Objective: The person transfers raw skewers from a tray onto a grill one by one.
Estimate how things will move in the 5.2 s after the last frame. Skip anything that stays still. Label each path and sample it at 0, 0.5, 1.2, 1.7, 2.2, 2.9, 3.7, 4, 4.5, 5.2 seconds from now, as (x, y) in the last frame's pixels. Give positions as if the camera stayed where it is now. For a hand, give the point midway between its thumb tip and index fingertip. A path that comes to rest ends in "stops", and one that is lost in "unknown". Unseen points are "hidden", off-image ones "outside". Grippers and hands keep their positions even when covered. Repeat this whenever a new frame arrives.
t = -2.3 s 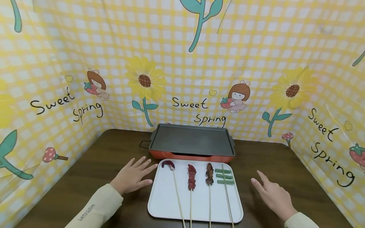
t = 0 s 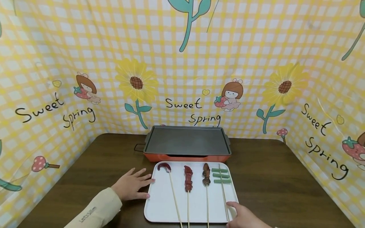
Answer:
green bean skewer: (221, 176) (220, 175) (219, 172) (218, 172) (213, 170) (214, 148) (216, 135) (217, 131) (216, 134) (215, 135)
right hand: (220, 214) (220, 217) (221, 217) (222, 217) (222, 213) (217, 186) (214, 163) (214, 158) stops

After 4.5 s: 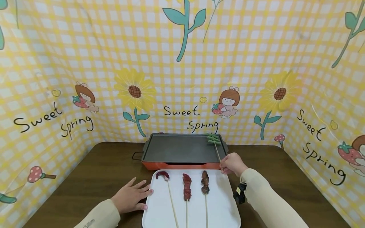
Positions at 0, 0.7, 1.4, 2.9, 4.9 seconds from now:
right hand: (213, 165) (212, 166) (213, 190) (197, 220) unknown

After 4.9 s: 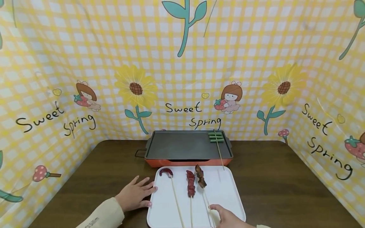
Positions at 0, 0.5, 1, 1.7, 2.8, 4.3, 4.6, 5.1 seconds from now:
brown meat skewer: hidden (197, 175) (192, 167) (200, 143) (203, 125) (200, 136) (201, 138) (199, 139)

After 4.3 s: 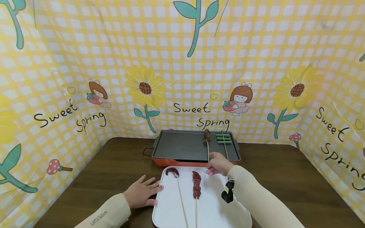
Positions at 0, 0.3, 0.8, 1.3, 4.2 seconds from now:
right hand: (202, 159) (202, 161) (200, 161) (194, 180) unknown

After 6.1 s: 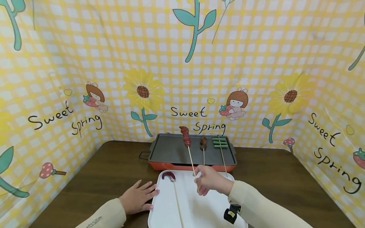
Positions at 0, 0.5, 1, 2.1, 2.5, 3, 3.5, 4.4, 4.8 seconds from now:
right hand: (187, 178) (186, 169) (183, 167) (186, 169) (186, 171) (185, 173) (185, 172) (183, 184) (179, 206)

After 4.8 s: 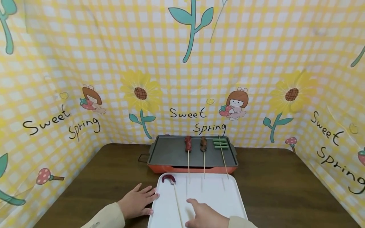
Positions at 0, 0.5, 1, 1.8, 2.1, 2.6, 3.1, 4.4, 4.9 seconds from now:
curved purple octopus tentacle skewer: (171, 179) (171, 179) (171, 178) (169, 178) (166, 176) (165, 167) (167, 156) (173, 135) (171, 133)
right hand: (180, 210) (179, 226) outside outside (188, 225) (190, 219) (184, 208) (172, 178) (168, 172)

